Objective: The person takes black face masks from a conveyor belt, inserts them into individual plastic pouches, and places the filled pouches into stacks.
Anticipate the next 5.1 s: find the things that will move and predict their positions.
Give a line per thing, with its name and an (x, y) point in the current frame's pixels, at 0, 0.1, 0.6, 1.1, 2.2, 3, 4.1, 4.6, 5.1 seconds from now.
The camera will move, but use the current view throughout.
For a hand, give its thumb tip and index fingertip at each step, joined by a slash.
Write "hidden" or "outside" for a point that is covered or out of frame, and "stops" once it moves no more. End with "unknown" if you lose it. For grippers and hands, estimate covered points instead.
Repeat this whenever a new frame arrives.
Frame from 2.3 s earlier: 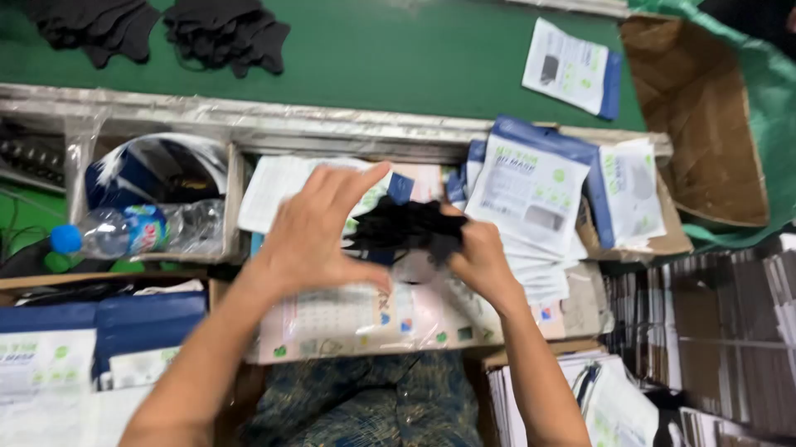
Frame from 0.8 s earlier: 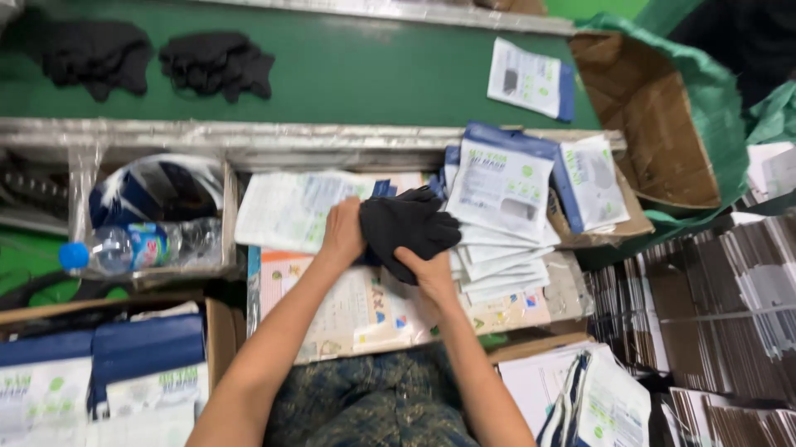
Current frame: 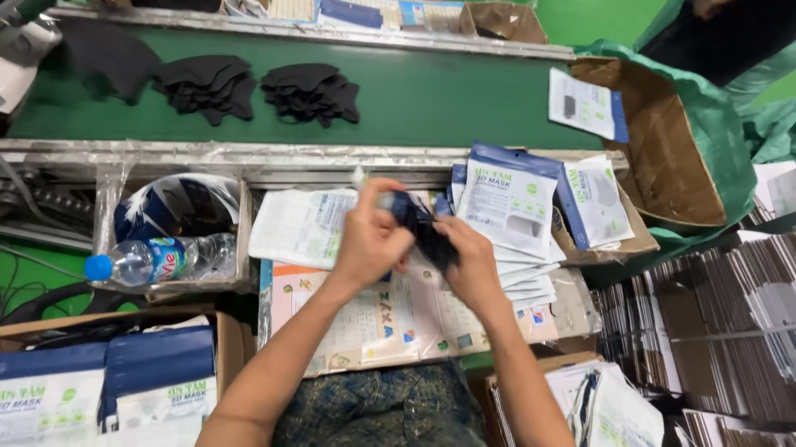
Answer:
bunch of black face masks: (311, 93) (311, 93) (311, 93) (311, 93) (431, 144) (404, 299) (417, 245) (421, 244) hidden
white and blue mask pouch: (383, 205) (399, 238) (405, 254) (435, 181) (540, 96) stops
white and blue mask pouch: hidden (323, 225) (323, 225) (323, 225) (323, 225) (323, 225) (332, 223) (370, 214) (408, 272)
left hand: (407, 231)/(403, 189) (442, 267)/(444, 229) (434, 245)/(433, 225) (446, 168)/(444, 160) (399, 176)/(408, 159) (408, 340)/(388, 256) (374, 233)/(372, 236) (399, 235)/(388, 191) (419, 273)/(428, 240)
right hand: (436, 249)/(427, 228) (444, 260)/(439, 247) (443, 254)/(438, 242) (459, 174)/(466, 169) (446, 179)/(472, 114) (405, 330)/(411, 272) (407, 270)/(418, 244) (412, 258)/(416, 241) (445, 279)/(439, 258)

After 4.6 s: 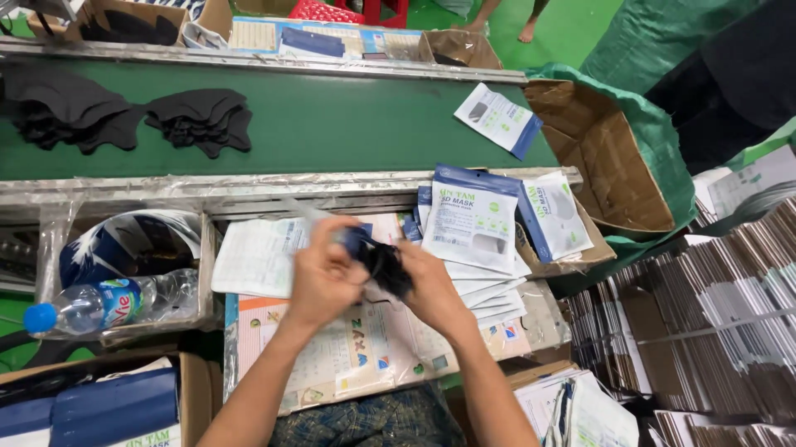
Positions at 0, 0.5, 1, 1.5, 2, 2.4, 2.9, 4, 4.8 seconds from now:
bunch of black face masks: (201, 120) (201, 120) (201, 120) (201, 120) (313, 99) (391, 223) (369, 317) (380, 262) hidden
white and blue mask pouch: (338, 238) (379, 292) (403, 266) (401, 221) (496, 119) (490, 122) stops
white and blue mask pouch: hidden (293, 245) (293, 245) (293, 245) (293, 245) (293, 245) (293, 245) (283, 258) (366, 285)
left hand: (368, 257)/(354, 215) (390, 293)/(397, 259) (415, 257)/(411, 252) (412, 200)/(401, 200) (354, 134)/(316, 81) (362, 233)/(371, 214) (374, 338)/(342, 266) (334, 270)/(335, 269) (384, 287)/(384, 251)
right hand: (383, 278)/(385, 261) (416, 296)/(409, 276) (427, 257)/(435, 256) (423, 206)/(429, 197) (534, 129)/(576, 97) (401, 241)/(405, 181) (377, 335)/(382, 283) (371, 272)/(379, 253) (404, 288)/(404, 271)

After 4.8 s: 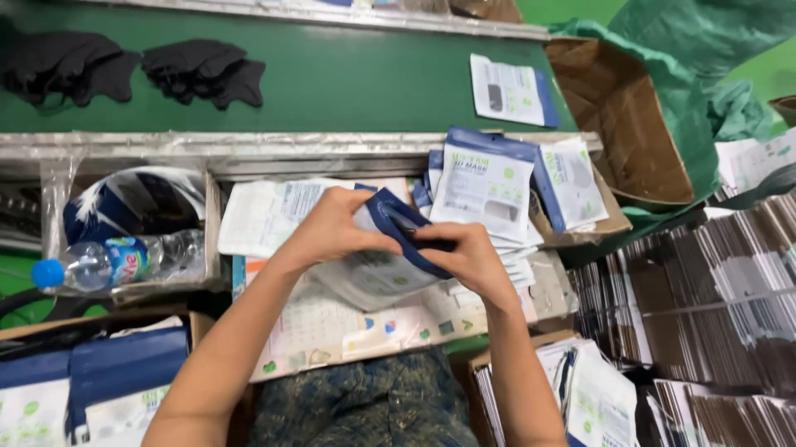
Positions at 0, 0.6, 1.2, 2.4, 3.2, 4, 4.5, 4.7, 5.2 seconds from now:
bunch of black face masks: (205, 72) (205, 72) (205, 72) (205, 72) (205, 72) (316, 81) (436, 190) (542, 276) (426, 239)
white and blue mask pouch: (379, 252) (420, 239) (457, 157) hidden (514, 88) stops
stack of white and blue pouches: (485, 186) (485, 186) (485, 186) (544, 124) hidden hidden hidden hidden hidden
stack of white and blue pouches: (512, 271) (512, 271) (512, 271) (512, 271) (480, 232) (615, 87) hidden hidden hidden
left hand: (398, 255)/(398, 219) (429, 224)/(427, 221) (380, 96)/(383, 71) (517, 157)/(509, 126) (443, 193)/(432, 170) (363, 107)/(323, 51) (429, 198)/(425, 172) (370, 215)/(370, 188) (411, 275)/(408, 249)
right hand: (417, 257)/(417, 239) (442, 229)/(451, 227) (522, 155)/(518, 147) (580, 182)/(585, 140) (498, 239)/(519, 226) (616, 126)/(673, 111) (441, 194)/(454, 152) (484, 246)/(494, 203) (449, 252)/(511, 211)

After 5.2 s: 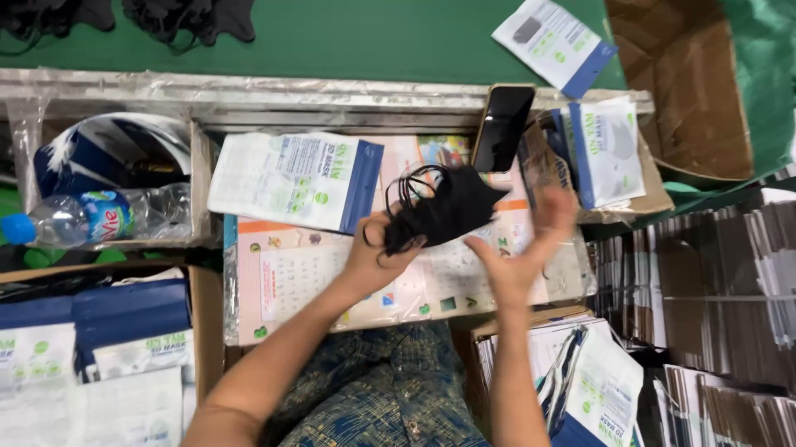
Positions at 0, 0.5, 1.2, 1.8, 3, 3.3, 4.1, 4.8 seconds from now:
bunch of black face masks: (442, 209) (437, 267) (450, 200) (420, 214) hidden hidden hidden hidden
bunch of black face masks: (189, 19) (189, 19) (189, 19) (189, 19) (189, 19) (334, 3) (446, 218) (440, 239)
white and blue mask pouch: (296, 180) (296, 180) (291, 171) (382, 173) (450, 140) (640, 2) hidden hidden
left hand: (420, 247)/(421, 218) (427, 285)/(437, 217) (356, 166)/(350, 168) (398, 202)/(401, 147) (433, 94)/(441, 68) (399, 25)/outside (438, 265)/(428, 163) (434, 256)/(445, 217)
right hand: (465, 229)/(546, 188) (434, 278)/(454, 217) (437, 222)/(450, 197) (423, 217)/(431, 188) (534, 153)/(533, 141) (675, 68)/(702, 64) (441, 253)/(457, 208) (420, 249)/(440, 210)

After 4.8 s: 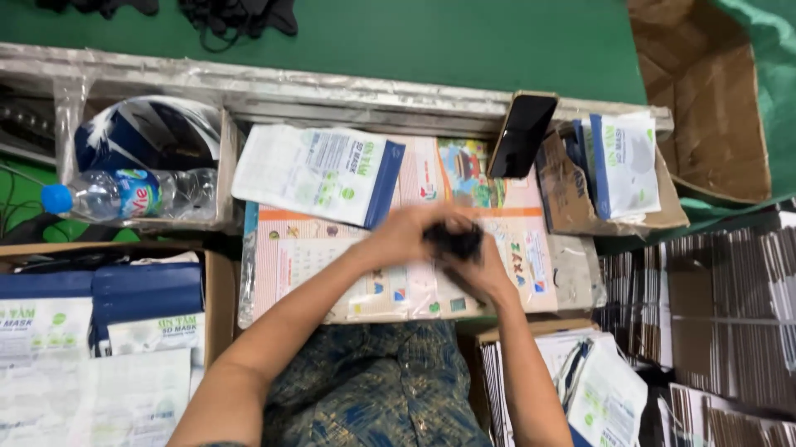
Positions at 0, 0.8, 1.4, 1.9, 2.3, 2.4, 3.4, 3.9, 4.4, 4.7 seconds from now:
bunch of black face masks: (453, 240) (469, 224) hidden hidden hidden hidden hidden hidden hidden hidden
bunch of black face masks: (239, 15) (239, 15) (239, 15) (239, 15) (239, 15) (239, 15) (471, 111) (461, 241) (460, 257) (462, 274)
white and blue mask pouch: (318, 174) (383, 207) (471, 239) (455, 231) (478, 214) (481, 209) (624, 66) stops
left hand: (450, 252)/(463, 215) (418, 203)/(425, 194) (497, 257)/(504, 179) (495, 238)/(497, 208) (516, 215)/(506, 207) (521, 203)/(506, 198) (436, 118)/(443, 104) (454, 281)/(443, 188) (453, 274)/(463, 197) (460, 283)/(496, 236)
right hand: (435, 247)/(456, 211) (455, 238)/(468, 223) (487, 255)/(497, 253) (497, 246)/(491, 232) (525, 215)/(530, 217) (530, 206)/(535, 208) (489, 162)/(538, 102) (475, 251)/(480, 217) (448, 274)/(479, 219) (449, 275)/(486, 216)

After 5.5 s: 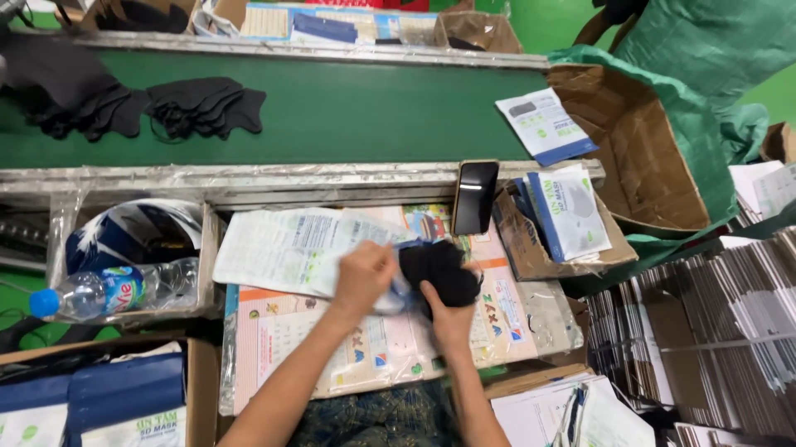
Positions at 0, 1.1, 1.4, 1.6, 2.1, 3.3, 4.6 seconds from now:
bunch of black face masks: (205, 108) (205, 108) (205, 108) (205, 108) (358, 121) (444, 317) hidden
white and blue mask pouch: (367, 261) (424, 281) (431, 259) (464, 207) (543, 103) stops
white and blue mask pouch: (284, 248) (284, 248) (284, 248) (284, 248) (284, 248) (284, 248) (415, 278)
left hand: (391, 259)/(394, 252) (443, 277)/(447, 259) (456, 241)/(455, 234) (378, 121)/(363, 109) (363, 129)/(360, 112) (431, 331)/(462, 278) (449, 293)/(451, 255)
right hand: (424, 287)/(438, 269) (464, 281)/(470, 249) (469, 245)/(473, 247) (533, 200)/(534, 200) (499, 206)/(511, 184) (424, 320)/(452, 250) (445, 298)/(452, 291)

